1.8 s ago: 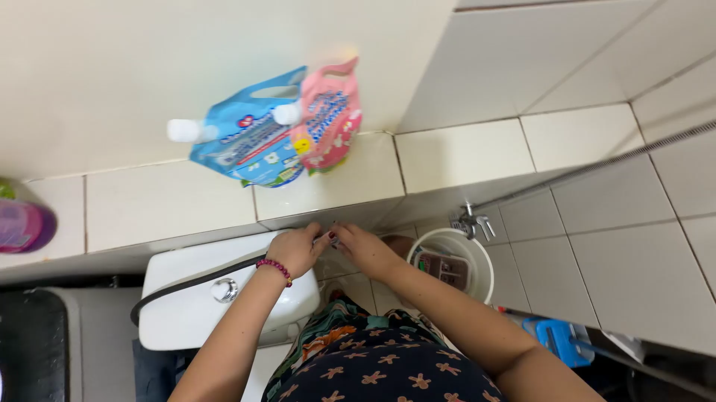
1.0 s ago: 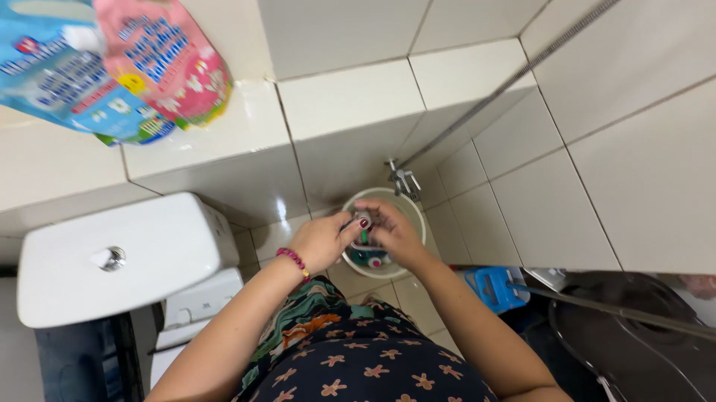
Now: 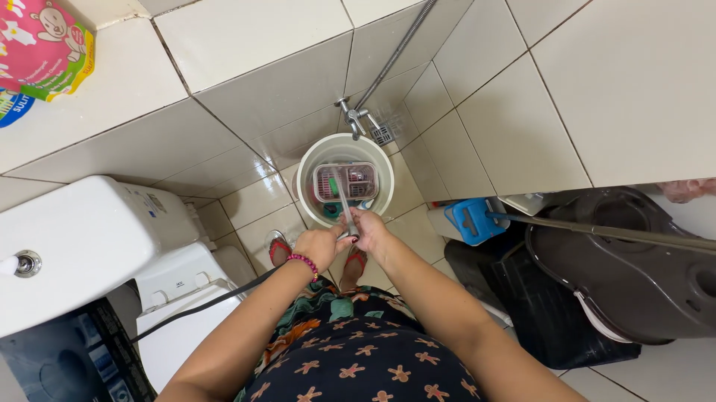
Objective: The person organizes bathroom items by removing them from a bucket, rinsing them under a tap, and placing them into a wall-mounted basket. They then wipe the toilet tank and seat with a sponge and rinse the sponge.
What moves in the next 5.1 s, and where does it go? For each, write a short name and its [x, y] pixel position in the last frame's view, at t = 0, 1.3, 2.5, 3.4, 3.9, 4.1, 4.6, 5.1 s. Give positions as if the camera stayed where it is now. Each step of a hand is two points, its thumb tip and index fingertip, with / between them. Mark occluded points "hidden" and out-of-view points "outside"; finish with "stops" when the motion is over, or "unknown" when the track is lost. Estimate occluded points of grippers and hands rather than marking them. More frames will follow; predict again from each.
metal bidet sprayer: [351, 229] [345, 184] [372, 199] [369, 231] [321, 188] [314, 204] [340, 182] [339, 198]
left hand: [352, 241]/[341, 232] [343, 188]/[335, 191] [368, 203]/[360, 207] [366, 234]/[357, 234] [317, 191]/[311, 202] [311, 203]/[304, 218] [336, 183]/[331, 190] [337, 200]/[331, 208]
right hand: [352, 207]/[344, 211] [378, 201]/[370, 201] [402, 221]/[411, 198] [382, 228]/[385, 205] [381, 229]/[384, 208] [372, 227]/[375, 208] [350, 202]/[354, 188] [351, 194]/[349, 192]

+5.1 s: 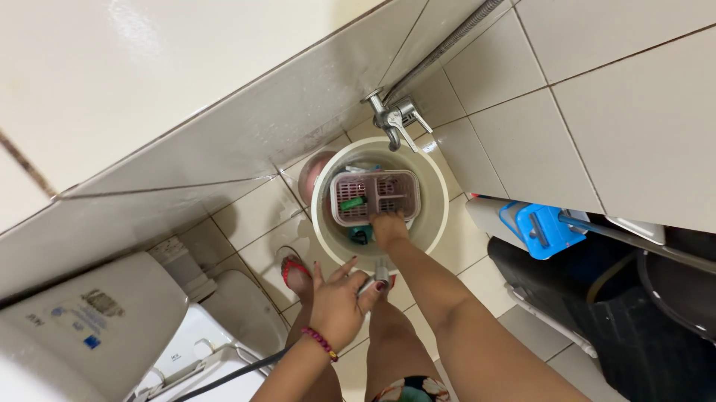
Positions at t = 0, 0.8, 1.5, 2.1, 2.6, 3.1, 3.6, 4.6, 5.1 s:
metal bidet sprayer: [380, 277] outside outside outside outside hidden hidden [269, 269] [348, 267]
pink plastic caddy basket: [375, 197] [392, 260] [471, 245] [543, 206] [635, 216] [626, 324] hidden hidden hidden
left hand: [380, 285]/[368, 290] outside outside outside unknown
right hand: [380, 229]/[377, 224] [394, 336]/[389, 321] [457, 334]/[450, 324] [564, 257]/[539, 225] [652, 301]/[609, 268] outside outside [412, 144]/[419, 63] [361, 249]/[360, 234]

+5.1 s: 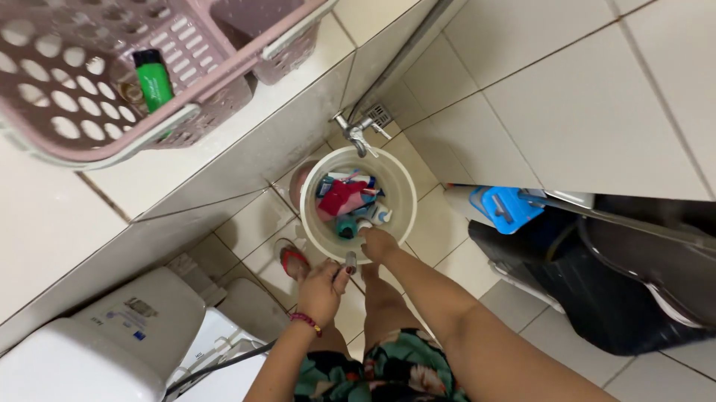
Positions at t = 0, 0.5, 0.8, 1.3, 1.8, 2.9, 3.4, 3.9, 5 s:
metal bidet sprayer: [350, 264] [352, 255] [348, 259] [354, 248] [353, 269] [345, 266] [384, 266] [368, 275] [373, 337]
teal bottle with black pump: [346, 228] [351, 224] [352, 210] [362, 177] [349, 189] [370, 146] [370, 205] [366, 212] [357, 216]
left hand: [347, 271]/[345, 275] [349, 260]/[344, 261] [341, 266]/[337, 279] [351, 269]/[345, 278] [352, 290]/[347, 297] [341, 283]/[333, 289] [382, 284]/[371, 294] [369, 295]/[362, 295] [380, 369]/[341, 339]
right hand: [363, 248]/[361, 235] [354, 234]/[353, 229] [359, 222]/[359, 214] [402, 202]/[390, 185] [387, 223]/[369, 206] [486, 121]/[485, 145] [405, 242]/[384, 240] [419, 253]/[402, 251] [385, 274]/[355, 269]

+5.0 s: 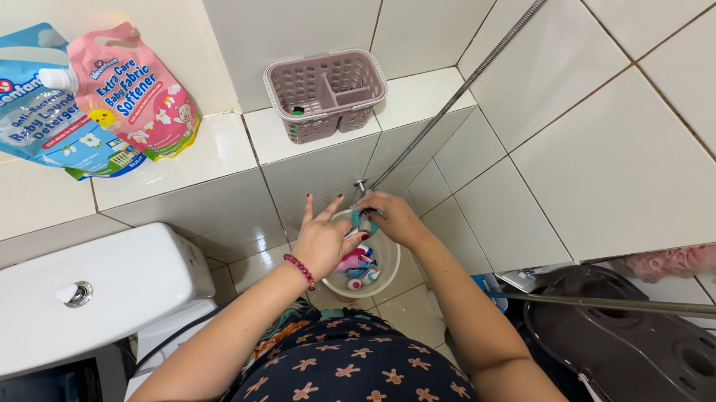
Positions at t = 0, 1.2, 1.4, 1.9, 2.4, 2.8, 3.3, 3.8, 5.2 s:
metal bidet sprayer: [364, 228] [228, 188] [219, 186] [201, 148] [241, 145] [336, 213] [374, 239] [369, 252] [338, 199]
teal bottle with black pump: [360, 220] [240, 122] [237, 108] [244, 110] stops
white Cetaphil pump bottle: [370, 275] [370, 275] [370, 275] [370, 275] [370, 275] [370, 275] [370, 275] [371, 259] [349, 204]
left hand: [364, 237]/[347, 233] [215, 195]/[232, 193] [205, 189]/[225, 201] [187, 152]/[214, 168] [227, 149]/[246, 168] [333, 214]/[330, 228] [373, 241]/[365, 248] [368, 254]/[362, 259] [336, 197]/[334, 215]
right hand: [374, 216]/[361, 207] [214, 80]/[196, 73] [209, 66]/[190, 65] [214, 111]/[185, 59] [257, 135]/[245, 83] [366, 209]/[373, 176] [379, 269]/[386, 260] [372, 266]/[376, 262] [353, 197]/[350, 191]

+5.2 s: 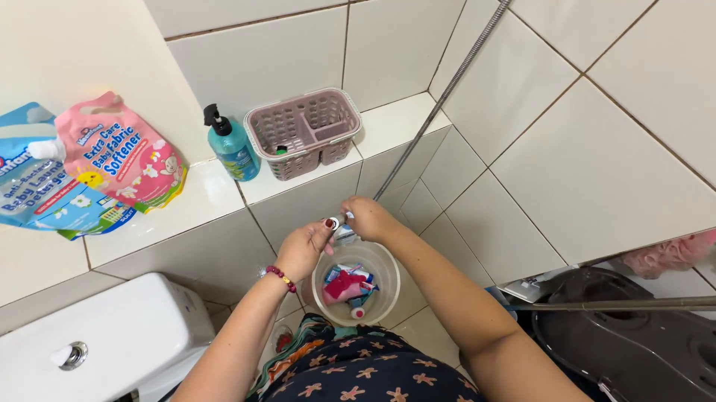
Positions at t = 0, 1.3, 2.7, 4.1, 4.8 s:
metal bidet sprayer: [333, 224] [328, 216] [167, 218] [299, 238] [364, 273]
white Cetaphil pump bottle: [346, 229] [348, 226] [193, 183] [200, 159] [200, 159]
left hand: [330, 223]/[331, 241] [326, 214]/[328, 235] [151, 224]/[184, 237] [293, 240]/[296, 254] [363, 273]/[357, 279]
right hand: [349, 221]/[345, 216] [363, 215]/[356, 213] [170, 162]/[166, 157] [340, 220]/[334, 212] [370, 304]/[369, 294]

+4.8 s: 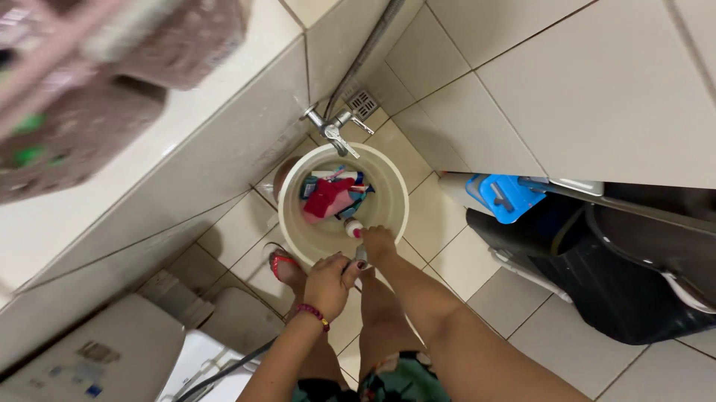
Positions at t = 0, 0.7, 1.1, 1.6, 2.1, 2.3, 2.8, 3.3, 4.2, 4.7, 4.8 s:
metal bidet sprayer: [360, 258] [349, 272] [340, 340] outside outside outside outside hidden hidden [274, 300] [315, 301]
white bottle with pink cap: [354, 228] [349, 239] [325, 223] [316, 182] [323, 196] [332, 186] [321, 200] outside [8, 2] outside outside
left hand: [359, 263]/[349, 269] [346, 281]/[340, 289] [336, 361]/[329, 351] outside outside outside outside unknown
right hand: [371, 252]/[366, 237] [352, 253]/[347, 242] [327, 301]/[323, 279] [327, 291]/[333, 280] [320, 290]/[321, 266] [309, 266]/[363, 238] [294, 340]/[307, 294] unknown

